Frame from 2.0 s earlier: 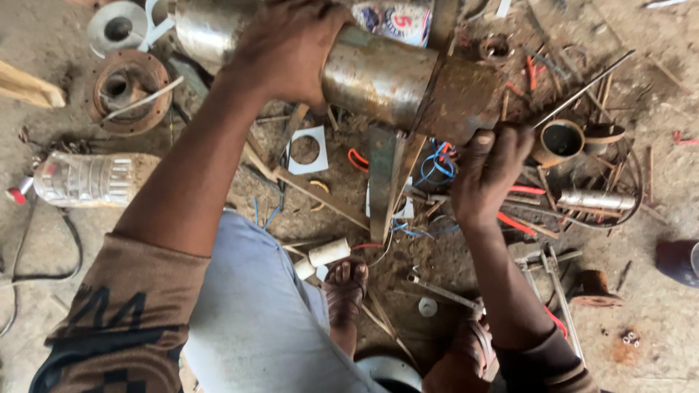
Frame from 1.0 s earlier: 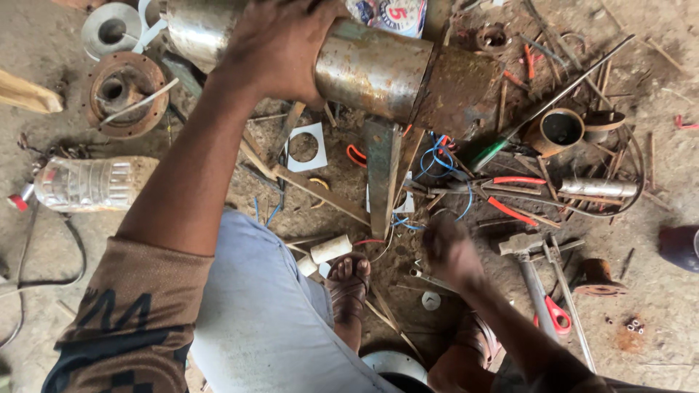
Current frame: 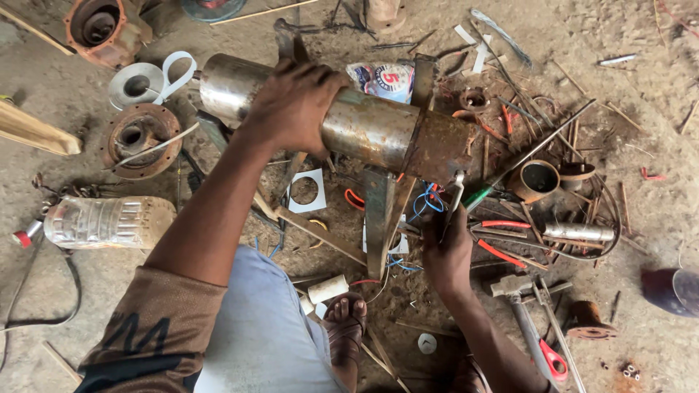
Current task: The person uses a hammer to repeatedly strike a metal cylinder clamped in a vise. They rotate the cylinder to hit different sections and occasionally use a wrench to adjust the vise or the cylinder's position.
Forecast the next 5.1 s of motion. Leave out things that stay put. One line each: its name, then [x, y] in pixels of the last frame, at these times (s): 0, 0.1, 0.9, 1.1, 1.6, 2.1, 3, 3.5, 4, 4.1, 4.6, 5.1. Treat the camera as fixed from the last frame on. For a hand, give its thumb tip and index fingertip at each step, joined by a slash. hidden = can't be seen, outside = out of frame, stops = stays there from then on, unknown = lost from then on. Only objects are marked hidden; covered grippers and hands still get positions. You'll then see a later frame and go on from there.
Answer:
silver offset ring wrench: [451, 214] [453, 210] [452, 213] [486, 229] [454, 209] [451, 213] [486, 241] [448, 227] [456, 234] [449, 226] [452, 220] [457, 229]
left hand: [322, 162]/[340, 74] [322, 163]/[340, 74] [326, 160]/[343, 73] [324, 157]/[341, 79] [333, 165]/[345, 76] [338, 158]/[361, 75] [360, 164]/[380, 84] [348, 158]/[370, 82] [348, 158]/[368, 82] [348, 159]/[368, 81] [354, 159]/[374, 82] [355, 154]/[373, 88]
right hand: [434, 216]/[443, 200] [425, 222]/[452, 199] [421, 224]/[443, 220] [472, 199]/[481, 203] [437, 212]/[449, 215] [434, 208]/[446, 202] [471, 283]/[464, 266] [412, 257]/[435, 250] [435, 237]/[440, 264] [431, 229]/[434, 252] [423, 226]/[425, 237] [427, 259]/[430, 267]

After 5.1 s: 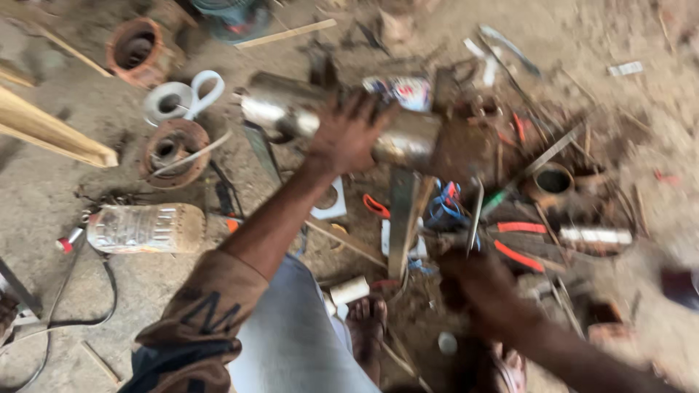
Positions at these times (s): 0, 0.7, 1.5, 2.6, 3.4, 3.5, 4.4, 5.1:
silver offset ring wrench: [475, 227] [479, 225] [463, 214] [469, 212] [469, 225] [470, 224] [511, 229] [464, 211]
left hand: [376, 161]/[393, 99] [376, 163]/[399, 99] [381, 177]/[404, 98] [394, 179]/[407, 96] [389, 162]/[409, 101] [390, 161]/[413, 105] [392, 173]/[408, 99] [383, 173]/[406, 97]
right hand: [447, 258]/[450, 265] [470, 207]/[475, 245] [443, 217]/[441, 237] [440, 218]/[434, 218] [433, 236]/[433, 247] [430, 251]/[438, 260] [516, 232]/[492, 271] [449, 210]/[448, 221]

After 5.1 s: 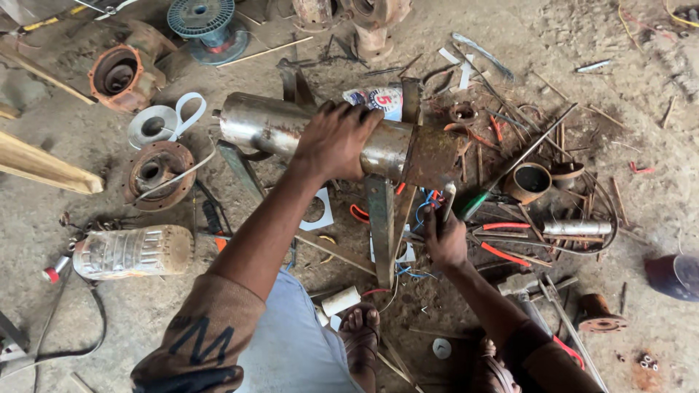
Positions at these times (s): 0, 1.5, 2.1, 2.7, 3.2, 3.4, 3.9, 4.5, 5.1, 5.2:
silver offset ring wrench: [446, 213] [452, 227] [464, 234] [456, 215] [461, 226] [461, 238] [461, 228] [446, 212] [454, 208] [455, 208]
left hand: [362, 181]/[378, 106] [364, 161]/[378, 107] [359, 164]/[382, 103] [382, 157]/[383, 104] [374, 177]/[386, 109] [377, 180]/[383, 111] [360, 159]/[378, 112] [363, 162]/[382, 109] [370, 163]/[381, 108] [369, 158]/[384, 106]
right hand: [430, 213]/[431, 224] [421, 246]/[426, 248] [435, 244]/[434, 258] [432, 228]/[438, 234] [428, 241]/[437, 248] [421, 274]/[430, 277] [430, 247]/[433, 251] [418, 216]/[426, 226] [423, 221]/[426, 223] [425, 221]/[428, 219]

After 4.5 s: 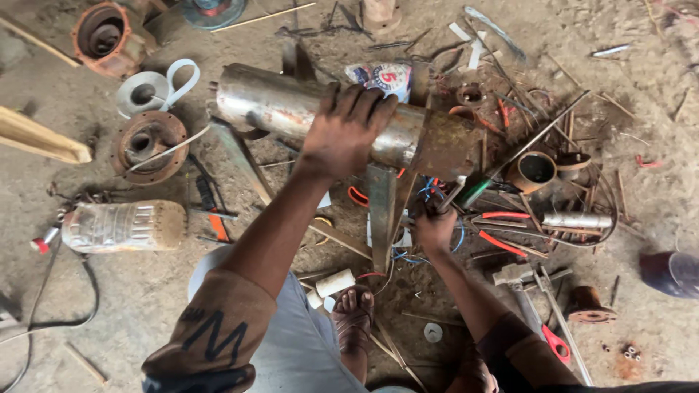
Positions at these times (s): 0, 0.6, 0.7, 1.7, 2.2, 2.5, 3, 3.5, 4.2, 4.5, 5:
steel cylinder with rusty end cap: [345, 118] [347, 117] [349, 117] [345, 118] [343, 122] [342, 124] [347, 125] [344, 128] [342, 129] [343, 129] [334, 128]
silver offset ring wrench: [448, 201] [456, 196] [457, 197] [487, 222] [442, 211] [446, 209] [458, 217] [454, 237] [465, 244] [503, 149] [461, 156]
left hand: [367, 146]/[390, 90] [374, 148]/[389, 89] [373, 142]/[392, 87] [385, 166]/[387, 90] [369, 168]/[383, 94] [371, 168]/[384, 95] [371, 171]/[382, 102] [376, 183]/[380, 105] [371, 174]/[383, 102] [355, 165]/[384, 110] [344, 171]/[352, 95]
right hand: [419, 203]/[426, 214] [423, 209]/[426, 211] [426, 209]/[429, 207] [436, 248]/[444, 251] [418, 228]/[419, 224] [418, 218]/[421, 222] [423, 234]/[427, 231] [414, 274]/[424, 274] [434, 245]/[427, 260] [483, 151]/[472, 156] [448, 160]/[482, 146]

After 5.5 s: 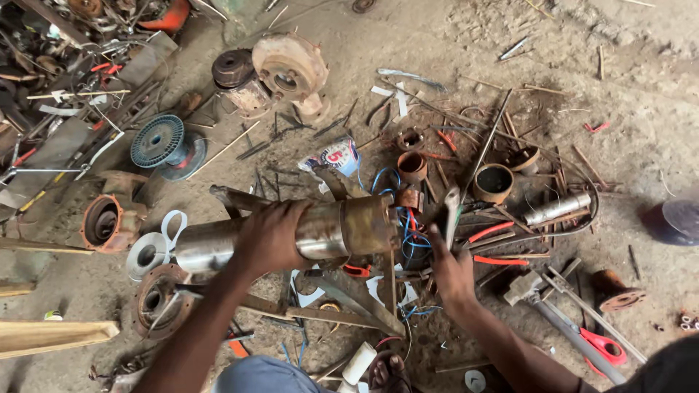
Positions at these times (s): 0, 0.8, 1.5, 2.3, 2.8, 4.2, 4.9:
silver offset ring wrench: [450, 227] [432, 281] [410, 276] [412, 251] [411, 250] [420, 255] [425, 291]
left hand: [313, 266]/[306, 200] [340, 261]/[301, 206] [334, 261]/[304, 196] [328, 262]/[311, 195] [333, 265]/[312, 197] [309, 250]/[326, 185] [316, 249]/[316, 188]
right hand: [436, 231]/[439, 256] [421, 289]/[430, 318] [391, 299]/[402, 296] [398, 253]/[400, 246] [389, 250]/[399, 246] [404, 267]/[406, 265] [407, 291]/[423, 302]

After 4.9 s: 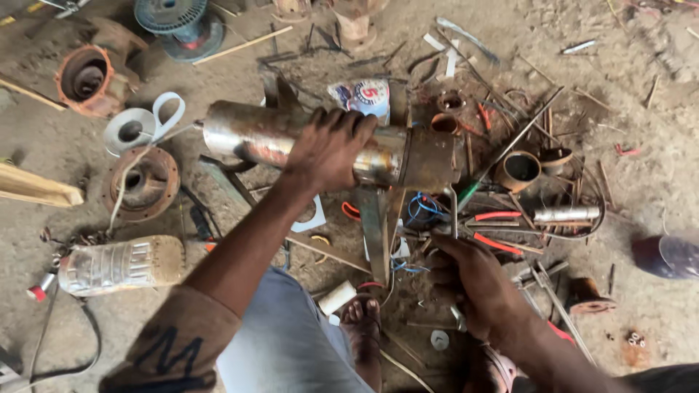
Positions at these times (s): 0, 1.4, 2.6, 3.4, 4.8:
silver offset ring wrench: [455, 246] [463, 256] [497, 237] [457, 229] [452, 221]
left hand: [346, 176]/[370, 111] [361, 162]/[370, 118] [358, 183]/[372, 111] [363, 168]/[378, 107] [358, 167]/[371, 117]
right hand: [437, 241]/[450, 255] [448, 238]/[469, 250] [460, 248]/[470, 260] [429, 250]/[445, 261] [436, 232]/[429, 235]

